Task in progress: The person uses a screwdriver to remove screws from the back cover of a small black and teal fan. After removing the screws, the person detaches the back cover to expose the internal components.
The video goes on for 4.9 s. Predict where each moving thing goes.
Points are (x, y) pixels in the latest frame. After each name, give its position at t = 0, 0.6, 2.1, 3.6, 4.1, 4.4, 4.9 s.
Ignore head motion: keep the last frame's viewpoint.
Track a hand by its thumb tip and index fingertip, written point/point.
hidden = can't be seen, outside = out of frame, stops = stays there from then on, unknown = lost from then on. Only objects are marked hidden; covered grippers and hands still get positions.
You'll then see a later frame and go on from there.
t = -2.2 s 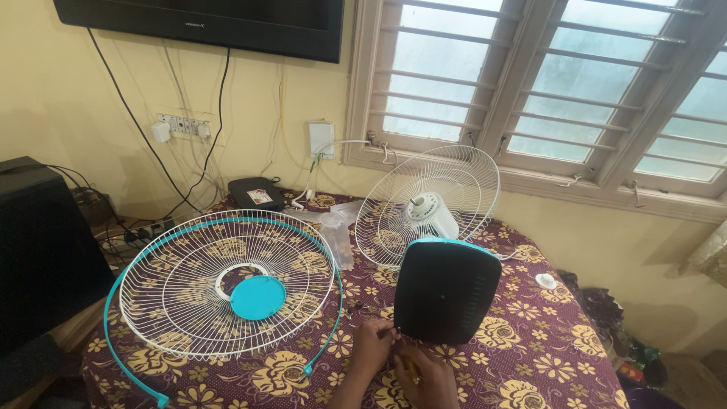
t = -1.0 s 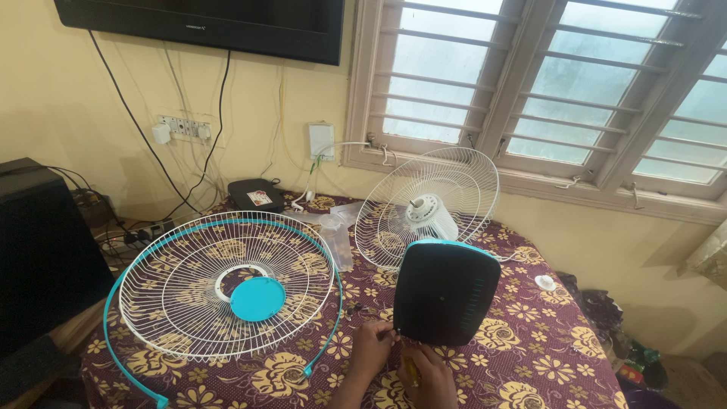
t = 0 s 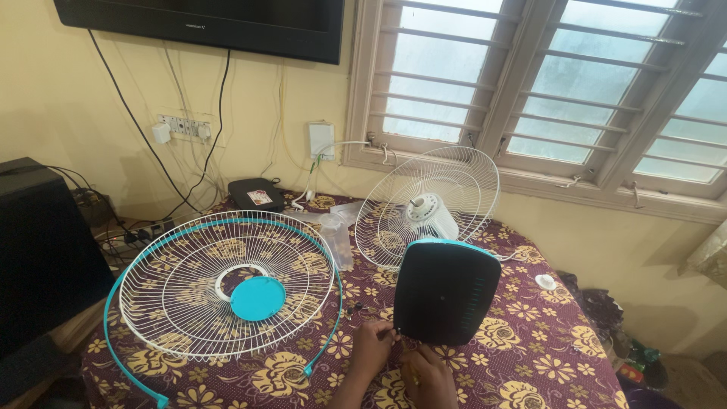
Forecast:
right hand: (404, 366)/(404, 360) (408, 354)/(407, 341) (406, 369)/(407, 354) (402, 368)/(410, 355) (406, 369)/(405, 362) (405, 358)/(406, 346) (403, 369)/(408, 352)

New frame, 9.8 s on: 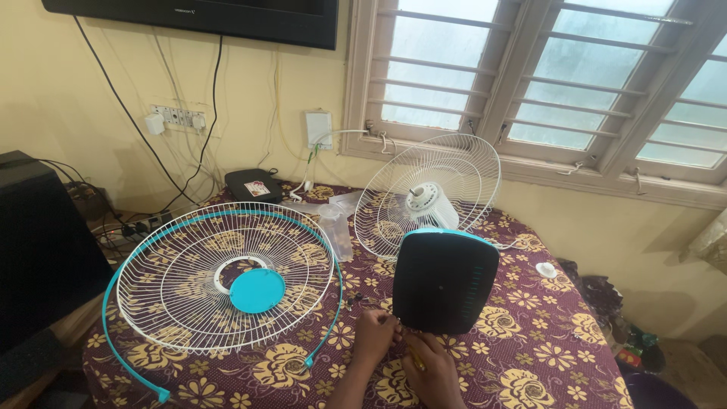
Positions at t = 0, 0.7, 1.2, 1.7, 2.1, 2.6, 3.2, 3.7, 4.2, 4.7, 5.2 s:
right hand: (409, 354)/(407, 335) (406, 348)/(407, 334) (401, 363)/(401, 346) (403, 363)/(403, 346) (404, 357)/(401, 338) (403, 360)/(408, 343) (401, 361)/(399, 339) (401, 364)/(405, 345) (402, 367)/(400, 346) (412, 354)/(412, 346) (417, 351)/(415, 343)

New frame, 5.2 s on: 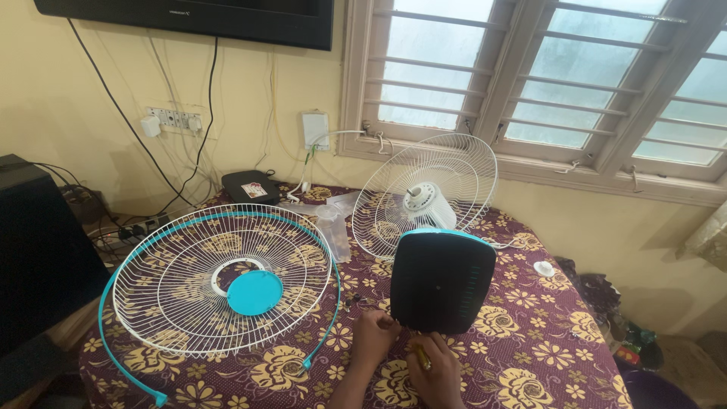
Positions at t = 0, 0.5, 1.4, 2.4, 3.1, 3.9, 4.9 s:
yellow-handled screwdriver: (419, 354) (419, 353) (420, 346) (380, 343) (372, 337) (364, 328) (365, 319)
left hand: (398, 324)/(394, 326) (398, 324)/(394, 324) (372, 327)/(369, 332) (345, 327)/(339, 330) (344, 326)/(338, 324) (341, 324)/(339, 314) (407, 315)/(379, 282)
right hand: (416, 352)/(414, 343) (415, 351)/(415, 342) (413, 348)/(411, 336) (375, 349)/(369, 334) (367, 343)/(363, 329) (357, 355)/(357, 323) (462, 326)/(487, 305)

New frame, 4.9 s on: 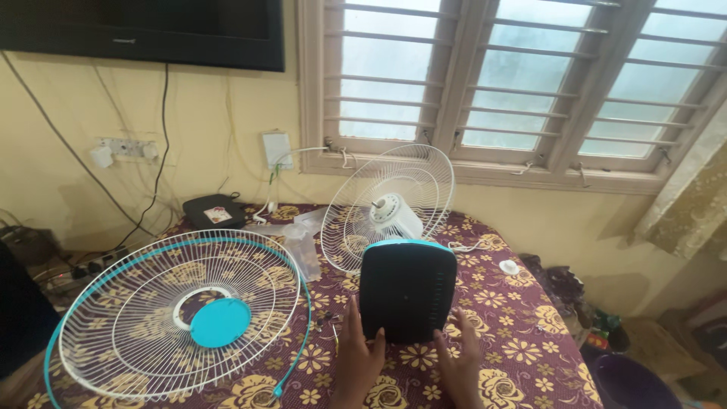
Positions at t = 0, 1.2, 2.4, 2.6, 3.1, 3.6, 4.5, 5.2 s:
black fan base cover: (407, 293) (405, 297) (409, 306) (415, 319) (421, 326) (423, 335) (424, 314) (497, 302)
left hand: (382, 327)/(352, 297) (385, 345)/(354, 300) (376, 334)/(356, 306) (380, 337)/(357, 308) (387, 338)/(357, 304) (390, 338)/(358, 308) (371, 329)/(352, 308) (414, 342)/(386, 311)
right hand: (437, 332)/(459, 308) (429, 334)/(450, 309) (436, 329)/(453, 320) (449, 328)/(454, 324) (453, 334)/(452, 330) (468, 336)/(450, 335) (471, 323)/(451, 336) (540, 326)/(515, 340)

